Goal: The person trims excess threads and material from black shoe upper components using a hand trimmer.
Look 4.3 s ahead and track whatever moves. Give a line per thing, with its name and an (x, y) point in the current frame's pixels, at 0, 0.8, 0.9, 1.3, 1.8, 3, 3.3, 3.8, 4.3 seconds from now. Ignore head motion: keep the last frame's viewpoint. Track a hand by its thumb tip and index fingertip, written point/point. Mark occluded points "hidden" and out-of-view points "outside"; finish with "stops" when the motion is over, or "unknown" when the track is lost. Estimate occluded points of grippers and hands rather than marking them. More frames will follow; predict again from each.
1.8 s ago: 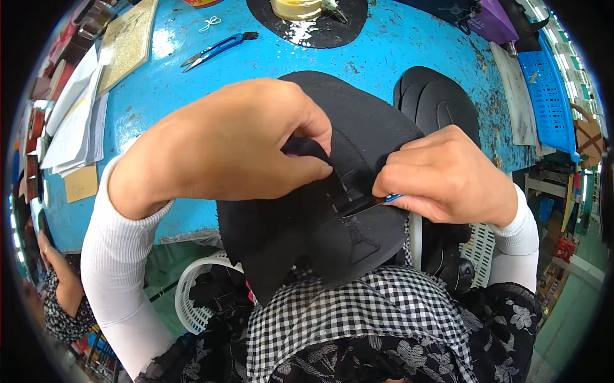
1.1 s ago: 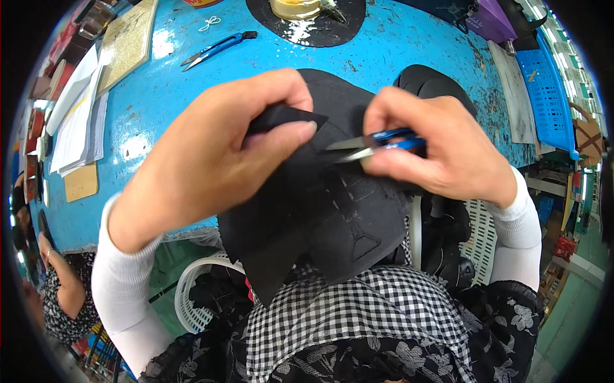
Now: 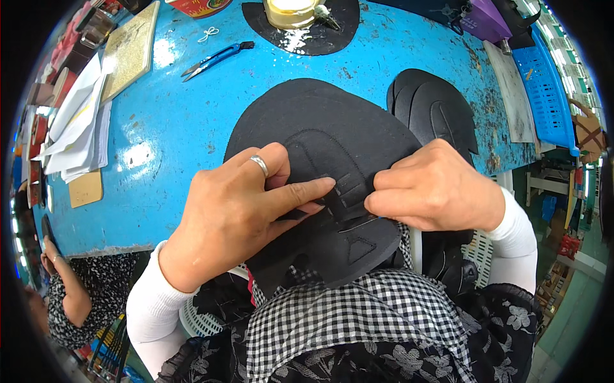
blue-handled thread snips: (372, 219) (377, 165) (324, 225) (316, 209) hidden (379, 197) (381, 167) (390, 156) (386, 145)
black tape strip: (296, 214) (263, 192) (210, 163) (122, 153) (128, 148) (318, 148) (314, 143) (306, 120) (183, 133)
black shoe upper: (324, 177) (324, 177) (324, 177) (319, 177) (455, 130) (433, 106) stops
black shoe upper: hidden hidden hidden hidden (327, 182) (327, 182) (327, 182) (327, 182) (316, 167)
left hand: (291, 210)/(324, 183) (280, 189)/(271, 180) (255, 157)/(251, 180) (105, 133)/(130, 162) (122, 136)/(121, 137) (318, 167)/(314, 151) (305, 160)/(305, 153) (309, 135)/(304, 133) (209, 39)/(213, 52)
right hand: (388, 208)/(388, 198) (375, 182)/(366, 163) (354, 217)/(341, 188) (333, 203)/(340, 189) (493, 134)/(480, 126) (382, 201)/(385, 184) (380, 180)/(390, 150) (377, 174)/(381, 151) (369, 160)/(363, 135)

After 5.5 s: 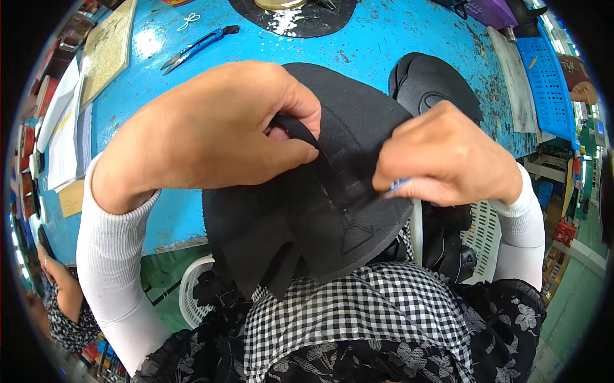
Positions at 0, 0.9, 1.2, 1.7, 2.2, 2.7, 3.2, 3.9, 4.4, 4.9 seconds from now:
blue-handled thread snips: (391, 190) (336, 200) (282, 226) (515, 119) (405, 181) (378, 158) (361, 117) (299, 208) (517, 114) (386, 180)
black tape strip: (296, 128) (258, 72) (136, 138) (291, 153) (310, 151) (296, 129) (293, 122) (144, 157) (257, 143) (296, 153)
black shoe upper: (321, 174) (321, 174) (319, 160) (452, 114) (440, 94) (440, 94) (440, 94) (440, 94) hidden hidden
black shoe upper: hidden hidden hidden (333, 181) (333, 181) (333, 181) (333, 181) (315, 159) (452, 111) (431, 95)
left hand: (299, 156)/(294, 139) (271, 86)/(266, 87) (121, 26)/(140, 16) (316, 183)/(309, 170) (324, 179)/(320, 173) (295, 149)/(282, 134) (288, 144)/(286, 136) (182, 45)/(212, 41) (285, 173)/(278, 163) (302, 170)/(295, 153)
right hand: (391, 194)/(397, 177) (362, 188)/(350, 164) (329, 203)/(326, 179) (520, 124)/(513, 110) (418, 181)/(418, 163) (387, 166)/(388, 151) (361, 136)/(368, 102) (336, 204)/(320, 166) (517, 123)/(509, 110) (404, 177)/(404, 162)

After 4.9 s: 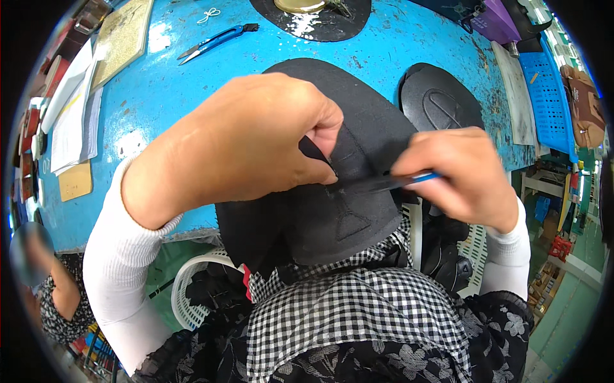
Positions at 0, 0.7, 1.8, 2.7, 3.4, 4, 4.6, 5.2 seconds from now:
blue-handled thread snips: (395, 181) (364, 148) hidden (368, 174) (360, 121) (489, 73) (427, 38) (422, 107)
black tape strip: (311, 149) (301, 130) (156, 150) (288, 120) (293, 116) (296, 127) (284, 145) (146, 144)
black shoe upper: (326, 172) (326, 172) (445, 77) (445, 129) stops
black shoe upper: hidden hidden (325, 174) (325, 174) (325, 174) (325, 174) (325, 174) (298, 163)
left hand: (315, 166)/(310, 150) (301, 143)/(299, 136) (180, 55)/(179, 61) (295, 138)/(284, 123) (287, 133)/(285, 127) (399, 119)/(409, 78) (411, 190)/(414, 182) unknown
right hand: (412, 179)/(414, 164) (376, 157)/(379, 138) (483, 116)/(484, 74) (386, 175)/(382, 158) (363, 137)/(372, 111) (479, 77)/(469, 79) (428, 49)/(424, 36) (397, 111)/(387, 100)

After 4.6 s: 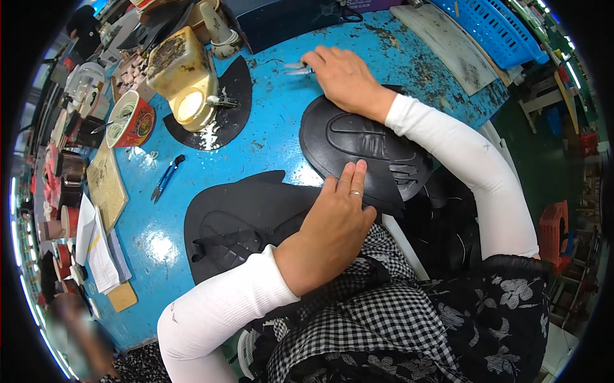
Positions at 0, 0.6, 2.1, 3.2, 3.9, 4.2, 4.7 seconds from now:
blue-handled thread snips: (305, 69) (277, 180) (283, 267) (253, 218) (289, 221) (302, 222) (330, 223)
black tape strip: (230, 241) (157, 268) (274, 232) (232, 193) (151, 242) (234, 219) (262, 224)
black shoe upper: (249, 225) (245, 250) (293, 168) (293, 168) hidden hidden hidden
black shoe upper: hidden hidden (256, 258) (256, 258) (277, 176) (399, 105) (301, 162)
left hand: (355, 222)/(357, 212) (53, 253)/(56, 224) (248, 268)/(240, 261) (218, 236)/(216, 232) (128, 225)/(134, 219) (221, 265)/(217, 258) (240, 256)/(232, 248)
right hand: (313, 78)/(300, 70) (260, 198)/(251, 192) (296, 254)/(281, 252) (254, 234)/(252, 216) (287, 208)/(276, 184) (457, 102)/(438, 83) (328, 223)/(318, 212)

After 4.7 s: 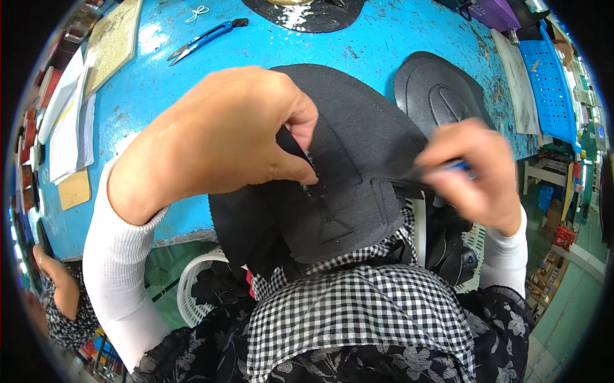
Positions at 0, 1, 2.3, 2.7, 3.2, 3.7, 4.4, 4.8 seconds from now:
blue-handled thread snips: (436, 170) (343, 135) (532, 134) (368, 192) (350, 157) (359, 130) (445, 67) (534, 126)
black tape strip: (291, 144) (284, 117) (304, 144) (309, 141) (299, 120) (293, 105) (155, 45) (306, 147)
black shoe upper: hidden hidden (323, 172) (323, 172) (323, 172) (323, 172) (371, 54) (452, 119)
left hand: (291, 165)/(283, 151) (280, 142)/(279, 131) (312, 176)/(314, 164) (310, 154)/(307, 135) (301, 138)/(291, 131) (301, 123)/(297, 111) (120, 60)/(155, 41) (319, 176)/(315, 170)
right hand: (431, 169)/(432, 153) (333, 147)/(352, 121) (526, 134)/(518, 128) (387, 192)/(385, 176) (373, 161)/(373, 150) (353, 143)/(368, 123) (418, 115)/(415, 82) (523, 124)/(513, 112)

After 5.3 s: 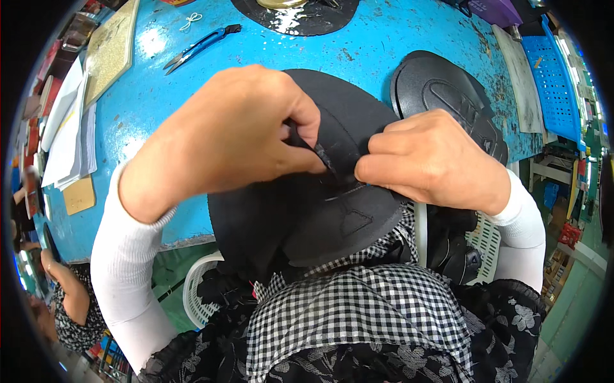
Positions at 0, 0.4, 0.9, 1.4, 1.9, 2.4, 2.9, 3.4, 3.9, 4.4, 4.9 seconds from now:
blue-handled thread snips: (355, 190) (358, 169) (348, 135) (289, 233) (517, 105) (428, 175) (348, 179) (329, 143) (274, 225) (434, 88) (541, 122)
black tape strip: (299, 140) (300, 128) (293, 117) (180, 84) (236, 159) (296, 157) (270, 131) (274, 125) (263, 87) (184, 80) (281, 155)
black shoe upper: (324, 174) (324, 174) (324, 174) (320, 166) (466, 114) (441, 102) (441, 102) (441, 102) (441, 102) hidden hidden
black shoe upper: hidden hidden hidden hidden (299, 182) (299, 182) (299, 182) (299, 182) (300, 173) (351, 70) (441, 127)
left hand: (304, 154)/(291, 141) (306, 153)/(296, 143) (298, 139)/(291, 130) (173, 81)/(205, 50) (271, 176)/(262, 171) (299, 182)/(296, 172) (278, 150)/(266, 139) (270, 149)/(265, 139) (264, 102)/(261, 101) (162, 87)/(175, 82) (294, 183)/(291, 174)
right hand: (381, 178)/(380, 167) (373, 167)/(369, 154) (344, 147)/(359, 121) (329, 206)/(334, 190) (526, 114)/(515, 101) (420, 176)/(423, 158) (363, 184)/(358, 171) (328, 160)/(345, 130) (307, 203)/(302, 175) (400, 117)/(393, 87) (537, 123)/(526, 112)

